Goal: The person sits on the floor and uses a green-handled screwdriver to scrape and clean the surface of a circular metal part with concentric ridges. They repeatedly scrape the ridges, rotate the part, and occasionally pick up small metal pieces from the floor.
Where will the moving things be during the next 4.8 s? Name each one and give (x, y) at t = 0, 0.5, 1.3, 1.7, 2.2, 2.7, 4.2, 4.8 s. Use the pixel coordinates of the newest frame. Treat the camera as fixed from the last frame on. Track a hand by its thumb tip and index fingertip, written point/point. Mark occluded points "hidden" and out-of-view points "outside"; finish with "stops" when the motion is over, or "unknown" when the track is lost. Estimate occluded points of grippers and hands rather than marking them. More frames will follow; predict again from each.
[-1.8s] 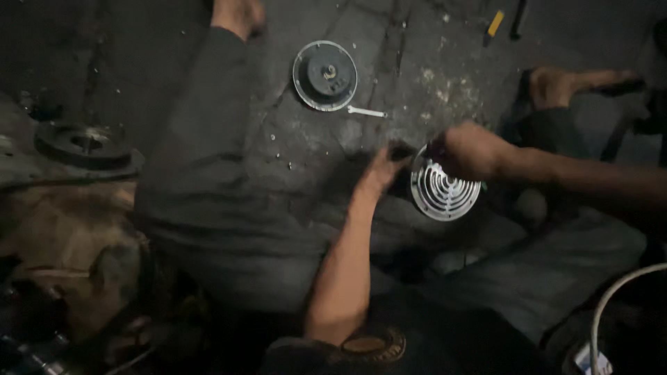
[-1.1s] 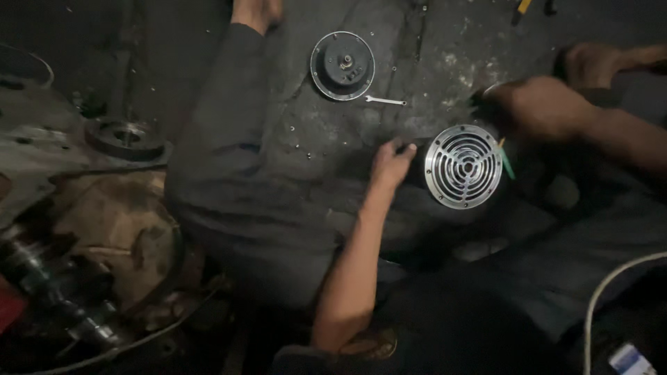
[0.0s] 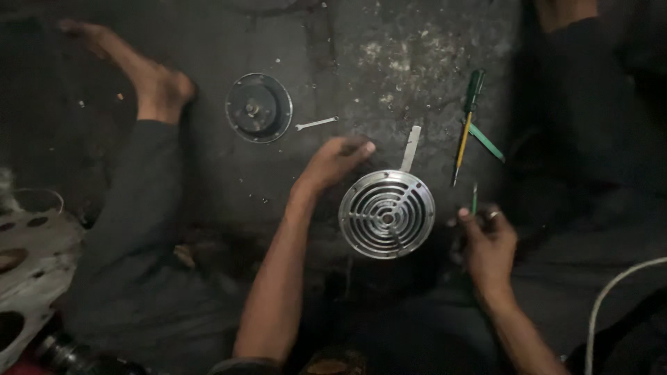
small green screwdriver: (474, 206) (494, 124) (434, 72) (419, 78) (419, 76) (412, 73) (286, 247) (239, 329)
left hand: (372, 151)/(374, 149) (403, 140)/(412, 130) (358, 108)/(359, 105) (360, 111)/(359, 106) (359, 112)/(358, 107) (358, 114)/(358, 109) (324, 157)/(334, 155) (323, 198)/(339, 191)
right hand: (462, 210)/(464, 214) (473, 172)/(470, 173) (422, 99)/(427, 88) (418, 106)/(418, 94) (414, 100)/(418, 91) (414, 102)/(414, 88) (346, 207)/(341, 184) (355, 212)/(342, 193)

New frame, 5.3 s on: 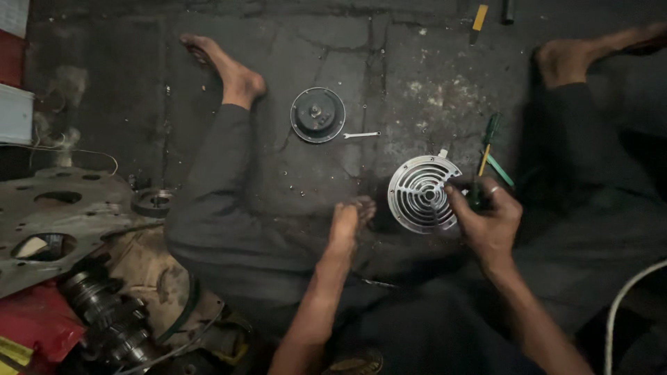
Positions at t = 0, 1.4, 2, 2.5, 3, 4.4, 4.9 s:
small green screwdriver: (476, 192) (433, 210) (441, 209) (439, 208) (439, 169) (424, 152) (430, 155)
left hand: (356, 205)/(365, 201) (392, 199)/(398, 196) (396, 199)/(399, 201) (393, 200)/(398, 200) (368, 187)/(363, 188) (377, 186)/(379, 186) (369, 176)/(368, 177)
right hand: (450, 189)/(456, 180) (412, 214)/(415, 202) (417, 214)/(418, 202) (418, 215)/(419, 202) (425, 173)/(433, 161) (419, 165)/(427, 155) (422, 163)/(428, 154)

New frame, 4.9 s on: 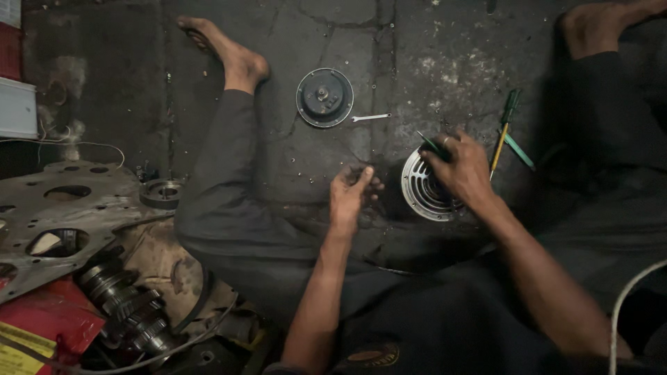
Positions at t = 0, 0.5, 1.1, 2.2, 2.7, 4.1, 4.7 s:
round chrome grille with concentric ridges: (440, 182) (440, 182) (440, 182) (428, 177) (428, 177) (428, 178) (434, 179)
small green screwdriver: (432, 146) (419, 154) (420, 156) (433, 153) (436, 154) (424, 141) (427, 143)
left hand: (370, 169)/(370, 170) (377, 176)/(376, 172) (374, 167)/(378, 162) (398, 152)/(399, 145) (398, 150)/(402, 144) (399, 150)/(402, 143) (405, 151)/(407, 146)
right hand: (424, 155)/(431, 145) (423, 164)/(420, 147) (417, 164)/(420, 150) (435, 153)/(444, 145) (437, 157)/(444, 146) (426, 150)/(422, 114) (424, 147)/(427, 118)

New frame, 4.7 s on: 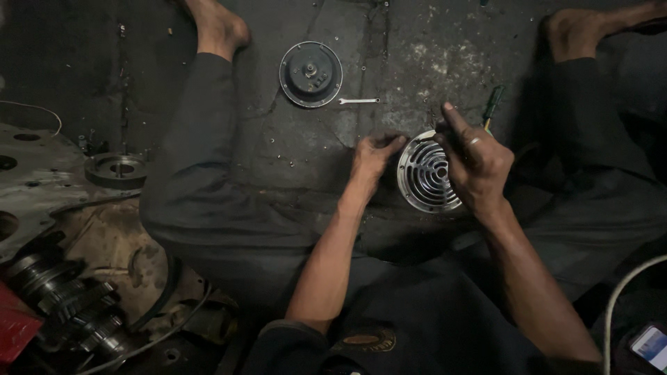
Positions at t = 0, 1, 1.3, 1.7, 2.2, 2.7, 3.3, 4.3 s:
left hand: (403, 141)/(404, 136) (400, 137)/(400, 133) (404, 138)/(405, 134) (405, 139)/(411, 136) (404, 142)/(409, 136) (405, 145)/(410, 136) (406, 141)/(406, 128) (410, 133)/(411, 124)
right hand: (437, 136)/(448, 104) (440, 137)/(446, 110) (441, 139)/(445, 114) (445, 139)/(451, 110) (447, 141)/(453, 110) (441, 143)/(448, 113) (438, 146)/(442, 116) (448, 159)/(439, 121)

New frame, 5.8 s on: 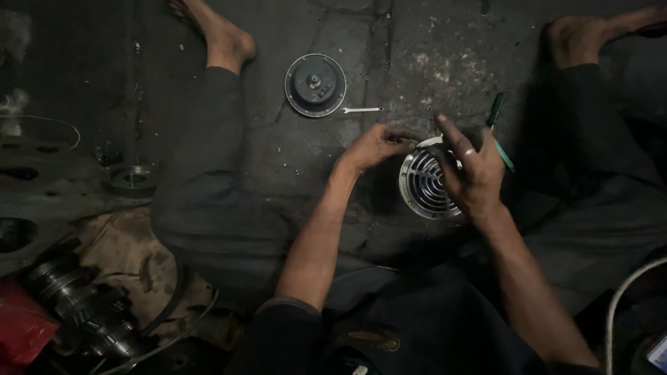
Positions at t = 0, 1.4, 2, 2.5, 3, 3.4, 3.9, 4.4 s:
small green screwdriver: (446, 144) (441, 147) (432, 140) (431, 137) (445, 141) (448, 139) (452, 137) (442, 153)
left hand: (412, 151)/(421, 138) (412, 147)/(419, 138) (411, 144)/(418, 138) stops
right hand: (437, 153)/(443, 120) (436, 156)/(436, 123) (438, 153)/(435, 118) (440, 153)/(434, 120) (439, 152)/(447, 120) (443, 167)/(428, 129) (441, 141)/(450, 115) (438, 155)/(441, 125)

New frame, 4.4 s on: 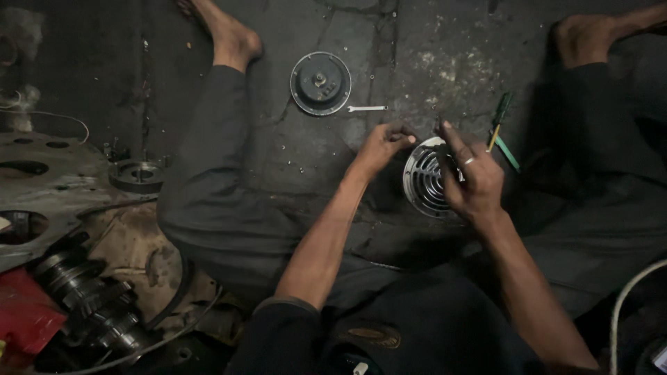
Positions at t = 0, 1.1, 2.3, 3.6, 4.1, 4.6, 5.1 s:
round chrome grille with concentric ridges: (441, 177) (443, 177) (441, 179) (450, 188) (451, 190) (455, 191) (454, 194)
small green screwdriver: (446, 153) (455, 142) (428, 148) (431, 149) (439, 148) (441, 155) (444, 160)
left hand: (414, 140)/(414, 138) (415, 141)/(414, 139) (432, 158)/(416, 144) (436, 163)/(424, 149) (440, 169)/(423, 156) (440, 167)/(420, 145) (437, 169)/(420, 145)
right hand: (442, 155)/(445, 124) (442, 146)/(453, 115) (453, 159)/(425, 143) (457, 170)/(435, 155) (438, 156)/(446, 152) (449, 163)/(450, 162) (469, 180)/(451, 163)

